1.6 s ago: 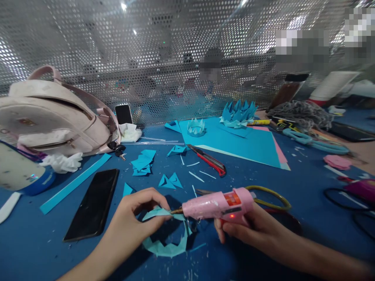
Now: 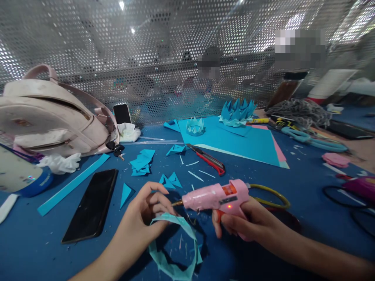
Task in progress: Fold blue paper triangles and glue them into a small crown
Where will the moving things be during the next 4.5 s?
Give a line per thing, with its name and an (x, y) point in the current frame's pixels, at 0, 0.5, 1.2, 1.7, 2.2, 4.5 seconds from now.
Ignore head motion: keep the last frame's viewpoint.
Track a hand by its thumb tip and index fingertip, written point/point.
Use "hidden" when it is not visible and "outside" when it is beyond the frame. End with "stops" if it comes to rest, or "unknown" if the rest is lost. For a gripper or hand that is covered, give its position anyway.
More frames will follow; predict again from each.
pink hot glue gun: (224, 197) (221, 206) (220, 207) (220, 206) (235, 168) (275, 168)
light blue paper crown ring: (174, 247) (175, 250) (175, 250) (175, 250) (170, 242) (170, 232)
left hand: (172, 216)/(165, 194) (176, 221)/(169, 199) (177, 221)/(169, 200) (176, 221)/(169, 200) (169, 213)/(166, 196) (134, 243)/(156, 240)
right hand: (217, 215)/(214, 233) (217, 222)/(216, 230) (216, 225)/(218, 235) (217, 224)/(217, 234) (229, 178)/(226, 198) (189, 218)/(183, 222)

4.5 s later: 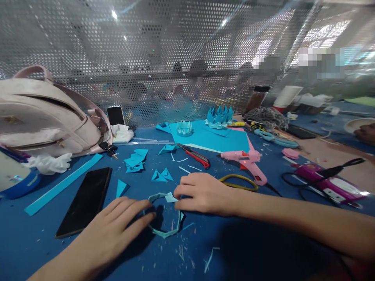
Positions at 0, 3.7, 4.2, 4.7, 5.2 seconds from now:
light blue paper crown ring: (164, 214) (164, 207) (170, 197) (163, 195) (164, 196)
left hand: (132, 226)/(151, 221) (168, 241)/(176, 222) (169, 212)/(165, 209) (164, 198)/(166, 207) (161, 193)/(160, 203)
right hand: (179, 200)/(175, 205) (181, 213)/(180, 210) (180, 185)/(180, 191) stops

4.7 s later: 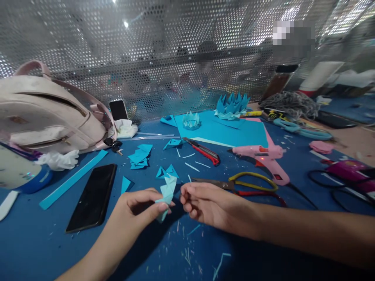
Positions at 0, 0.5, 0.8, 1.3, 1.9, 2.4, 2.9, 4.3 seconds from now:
light blue paper crown ring: (167, 197) (168, 198) (172, 200) (173, 203) (169, 209) (177, 186) (185, 187) (178, 199)
left hand: (168, 201)/(169, 210) (164, 195)/(163, 205) (165, 196)/(164, 212) (151, 193)/(163, 183) (156, 200)/(159, 196) (157, 206)/(159, 188) (164, 215)/(175, 191) unknown
right hand: (185, 189)/(184, 195) (184, 189)/(186, 194) (188, 176)/(187, 177) (186, 201)/(190, 206) (186, 223)/(184, 225) (185, 198)/(188, 201) (192, 191)/(188, 188) (193, 217)/(187, 216)

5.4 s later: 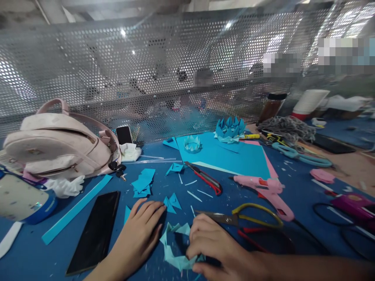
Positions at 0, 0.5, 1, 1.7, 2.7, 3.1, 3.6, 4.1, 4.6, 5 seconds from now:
left hand: (156, 221)/(169, 206) (154, 222)/(169, 206) (153, 222)/(170, 205) (153, 222)/(169, 206) (153, 223)/(170, 207) (153, 223)/(171, 207) (153, 223)/(170, 213) (153, 224)/(168, 214) (151, 224)/(169, 213) (130, 209)/(141, 205)
right hand: (196, 277)/(190, 266) (196, 279)/(189, 267) (196, 277)/(189, 266) (193, 276)/(188, 267) (196, 278)/(188, 268) (195, 278)/(189, 267) (195, 279)/(189, 268) (190, 276)/(186, 267) (193, 274)/(190, 276) outside/(185, 271)

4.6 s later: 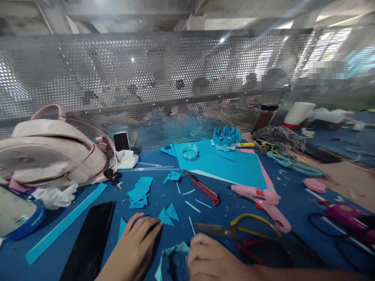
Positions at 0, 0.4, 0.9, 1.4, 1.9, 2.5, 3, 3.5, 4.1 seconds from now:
light blue paper crown ring: (174, 264) (173, 257) (168, 174) (172, 179) stops
folded blue paper triangle: (122, 226) (122, 226) (120, 238) outside (180, 263) (182, 261) (181, 261) (176, 262) (178, 275)
left hand: (147, 238)/(166, 225) (125, 222)/(137, 217) (121, 232)/(116, 232) outside (180, 266)/(178, 259) (181, 276)/(177, 262) (181, 276)/(176, 260) (172, 257)/(171, 250) (170, 263)/(176, 253)
right hand: outside outside (169, 211)/(159, 202) outside (185, 265)/(185, 265) (192, 261)/(186, 271) (191, 275)/(184, 272) outside (188, 279)/outside

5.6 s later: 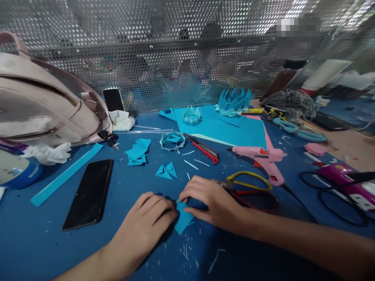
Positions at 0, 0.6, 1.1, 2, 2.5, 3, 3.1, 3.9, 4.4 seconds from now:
folded blue paper triangle: (183, 217) (178, 211) (177, 218) (179, 213) (179, 213) (179, 215) stops
left hand: (169, 217)/(179, 214) (164, 227)/(174, 220) (166, 229)/(175, 220) (170, 234)/(181, 225) (171, 231)/(184, 223) (172, 235)/(186, 226) (172, 235)/(186, 226) (172, 242)/(185, 229) (174, 237)/(189, 223)
right hand: (185, 209)/(181, 203) (187, 207)/(184, 213) (191, 224)/(183, 229) (189, 202)/(186, 209) (190, 207)/(185, 214) (183, 212)/(180, 213) (181, 213)/(180, 213) (177, 216)/(180, 211) (177, 212)/(179, 209)

